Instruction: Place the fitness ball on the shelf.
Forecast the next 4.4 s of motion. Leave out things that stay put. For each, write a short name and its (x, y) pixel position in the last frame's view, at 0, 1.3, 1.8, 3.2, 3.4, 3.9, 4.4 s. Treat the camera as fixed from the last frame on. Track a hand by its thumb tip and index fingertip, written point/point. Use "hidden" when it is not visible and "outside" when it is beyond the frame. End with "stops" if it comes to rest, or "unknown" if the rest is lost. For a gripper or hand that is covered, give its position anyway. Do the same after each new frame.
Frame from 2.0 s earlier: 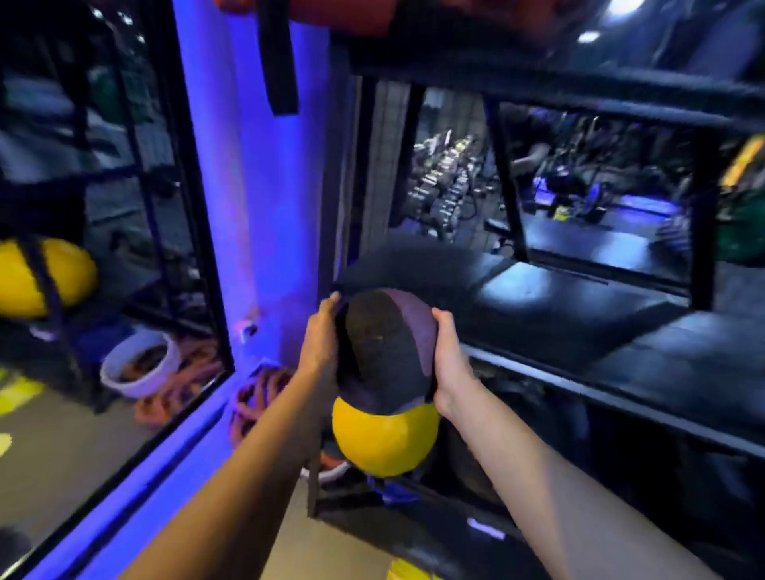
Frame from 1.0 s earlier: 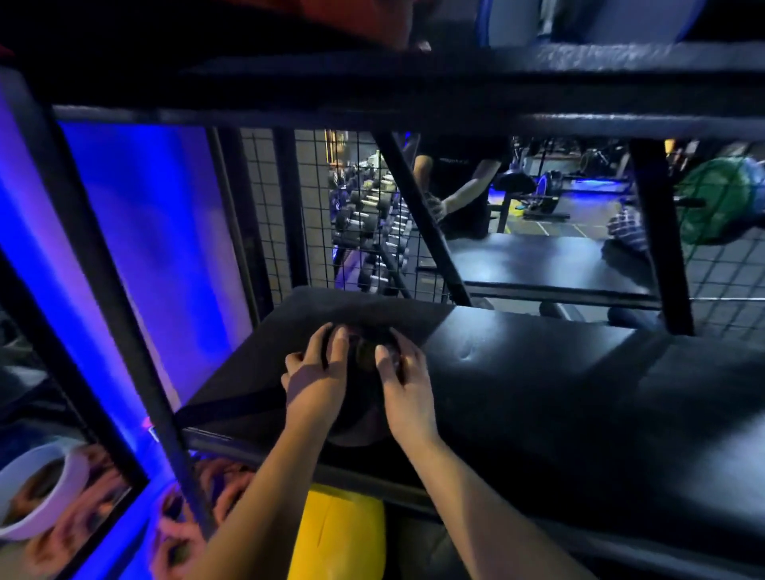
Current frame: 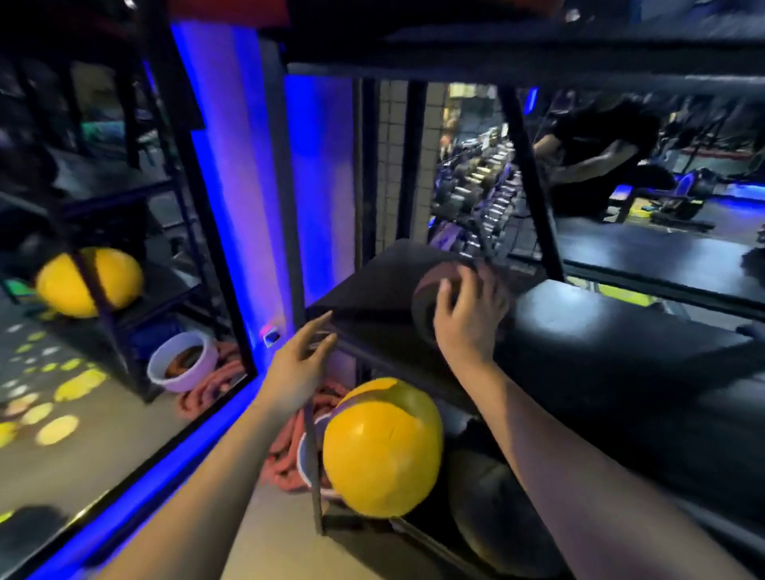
black and purple medicine ball: (457, 306) hidden hidden (602, 361) (594, 358) (521, 318) (472, 297)
small blue ball: hidden outside outside (696, 449) (723, 442) (625, 376) (624, 383)
left hand: (333, 341)/(336, 320) outside outside (660, 338)/(673, 302) (670, 360)/(682, 348) (490, 284)/(493, 275) (551, 285)/(533, 272)
right hand: (450, 282)/(462, 269) outside outside (662, 407)/(759, 429) (676, 403)/outside (581, 357)/(626, 347) (662, 329)/(620, 347)

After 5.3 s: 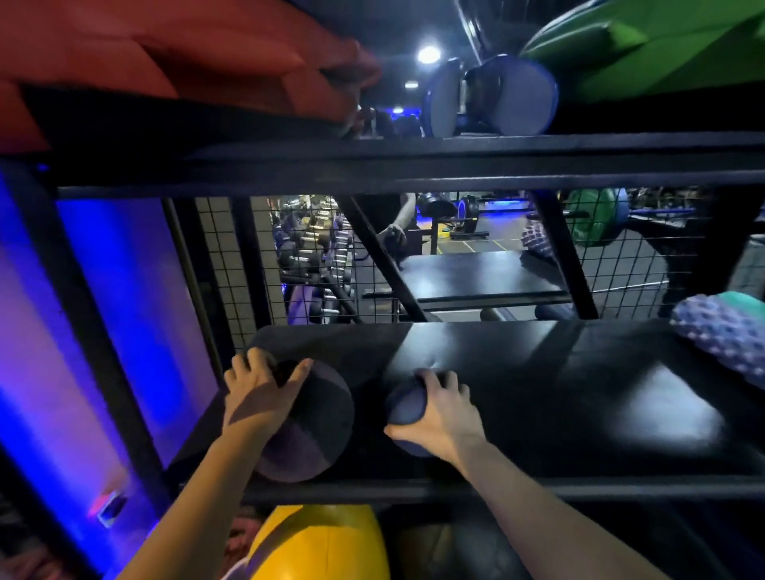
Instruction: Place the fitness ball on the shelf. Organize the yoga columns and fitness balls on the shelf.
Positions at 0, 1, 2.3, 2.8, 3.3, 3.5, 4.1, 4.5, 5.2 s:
small blue ball: (421, 417) (379, 435) hidden hidden hidden hidden hidden hidden hidden
pink and lavender spiky foam roller: (727, 335) (727, 335) (727, 335) (743, 381) (709, 391) (699, 390) (729, 381) (748, 382) outside
smooth teal foam roller: (747, 304) (747, 304) (747, 304) (747, 304) outside outside outside outside outside
left hand: (308, 361)/(277, 364) (305, 359)/(315, 353) outside outside outside outside outside outside outside
right hand: (385, 434)/(419, 378) (345, 472)/(376, 396) outside outside outside outside outside outside outside

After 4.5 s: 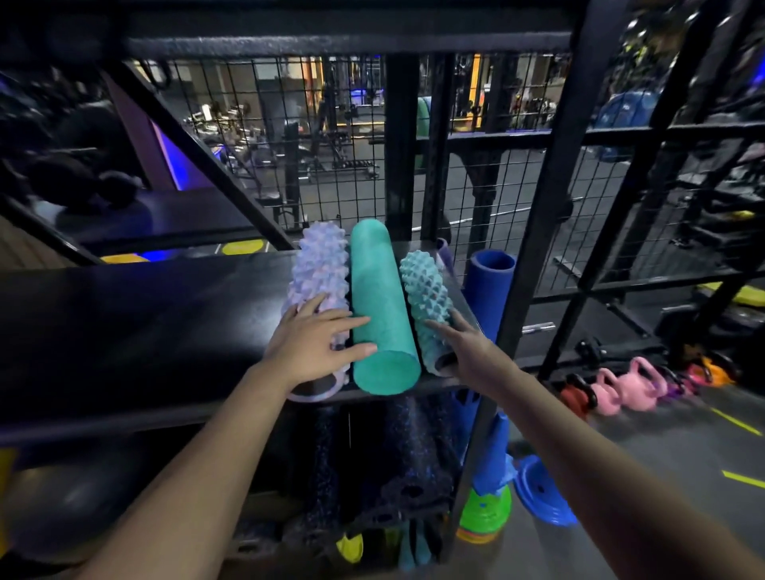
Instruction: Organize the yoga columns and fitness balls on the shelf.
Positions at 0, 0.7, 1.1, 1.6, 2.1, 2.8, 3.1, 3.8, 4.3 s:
short mint knobby foam roller: (432, 311) (439, 309) (436, 310) (446, 317) (446, 317) hidden hidden hidden hidden
blue-speckled black foam roller: (416, 454) (416, 454) (416, 454) (416, 454) (416, 454) (350, 424) (341, 426) (346, 431) (371, 426)
blue-speckled black foam roller: hidden hidden (450, 438) (450, 438) (450, 438) (424, 427) (418, 426) (409, 438) (417, 437)
left hand: (374, 345)/(367, 314) (418, 363)/(392, 311) (405, 374)/(390, 317) (337, 382)/(334, 366) (420, 519)/(387, 464) (343, 492)/(324, 447) (340, 492)/(324, 448) (345, 494)/(333, 449) (380, 482)/(360, 440)
right hand: (445, 369)/(424, 321) (481, 351)/(442, 317) (472, 357)/(444, 318) (480, 418)/(482, 394) (449, 547)/(447, 534) (426, 471)/(419, 488) (413, 461)/(416, 478) (421, 491)/(417, 492) (419, 486)/(418, 500)

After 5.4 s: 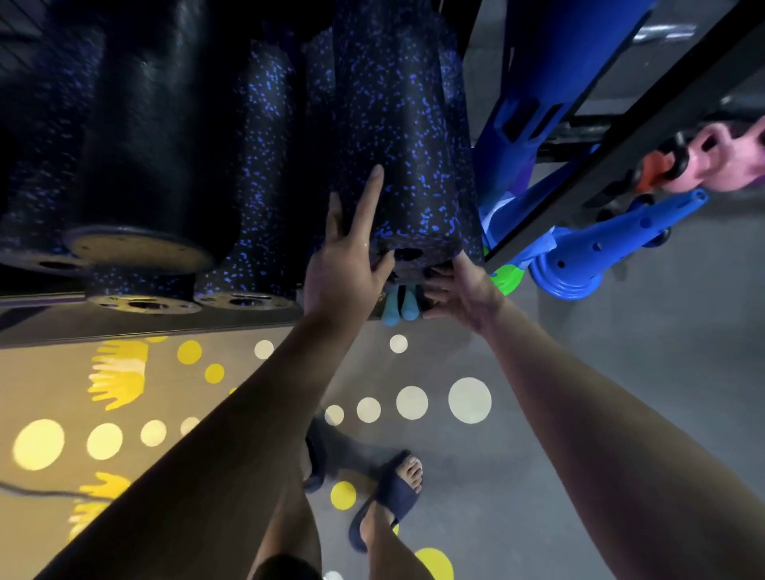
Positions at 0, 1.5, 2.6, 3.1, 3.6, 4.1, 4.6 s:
blue-speckled black foam roller: (464, 179) (440, 283) stops
blue-speckled black foam roller: (257, 179) (257, 179) (257, 179) (265, 169) (275, 171) (256, 172) (235, 163)
plain black foam roller: (149, 138) (149, 138) (150, 109) (155, 130) (161, 136) (127, 88) (191, 104)
left hand: (392, 254)/(371, 173) (238, 298)/(234, 249) (220, 276)/(247, 233) (220, 285)/(235, 249) (222, 285)/(236, 254) (39, 203)/(42, 211) (174, 200)/(130, 200)
right hand: (452, 232)/(425, 264) (380, 296)/(346, 306) (294, 296)/(282, 302) (260, 290)/(277, 288) (260, 281)/(276, 284) (211, 225)/(238, 228) (232, 194)/(247, 189)

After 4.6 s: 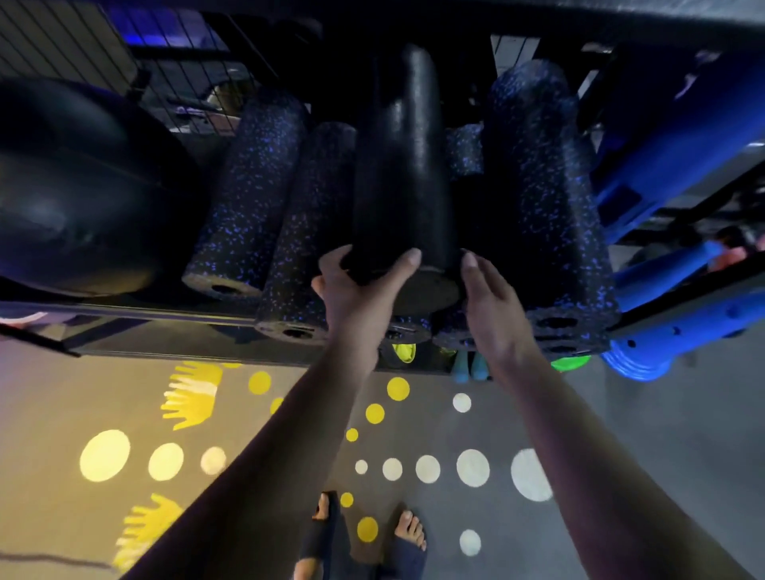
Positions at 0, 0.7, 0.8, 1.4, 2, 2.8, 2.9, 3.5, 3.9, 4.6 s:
blue-speckled black foam roller: (311, 227) (311, 227) (311, 227) (289, 229) (303, 213) (295, 236) stops
blue-speckled black foam roller: (247, 197) (247, 197) (247, 197) (247, 197) (247, 197) (236, 185) (230, 190) (283, 184) (335, 195) (321, 196)
plain black foam roller: (404, 179) (452, 198) (440, 208) stops
left hand: (421, 254)/(364, 248) (424, 289)/(416, 249) (384, 290)/(367, 244) (280, 338)/(300, 284) (285, 314)/(292, 254) (207, 275)/(227, 215) (208, 280)/(214, 214) (276, 299)/(253, 216) (324, 305)/(329, 233) (297, 295)/(326, 232)
right hand: (465, 255)/(452, 249) (512, 316)/(487, 260) (481, 315)/(450, 273) (373, 325)/(366, 296) (369, 318)/(367, 292) (347, 321)/(339, 279) (352, 326)/(341, 280) (366, 331)/(383, 283) (360, 304)/(368, 236) (368, 296)/(366, 230)

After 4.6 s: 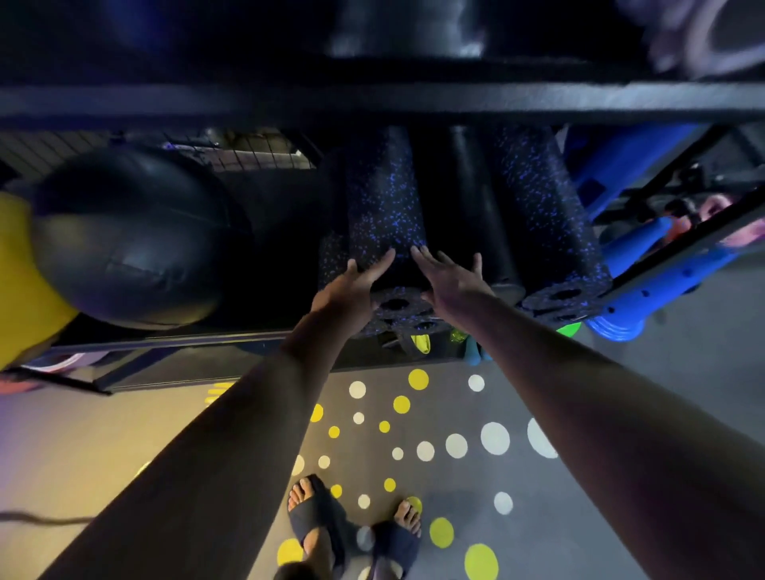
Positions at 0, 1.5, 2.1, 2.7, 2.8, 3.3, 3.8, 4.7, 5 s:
blue-speckled black foam roller: (388, 221) (22, 191) stops
black 3KG wall ball: (137, 237) (198, 256) (187, 280) (203, 319) (203, 324) (222, 338) (241, 358) (251, 272) (230, 272)
left hand: (374, 299)/(394, 248) (28, 235)/(3, 194) (78, 328)/(89, 288) (12, 287)/(11, 299) (17, 296)/(16, 304) outside/(15, 351) outside/(31, 396) (110, 249)/(94, 256) (123, 271)/(105, 270)
right hand: (426, 292)/(418, 242) (144, 321)/(168, 276) (92, 238)/(129, 196) (114, 311)/(141, 323) (123, 278)/(151, 305) (79, 235)/(138, 222) (121, 244)/(189, 265) (250, 239)/(271, 226) (198, 226)/(245, 218)

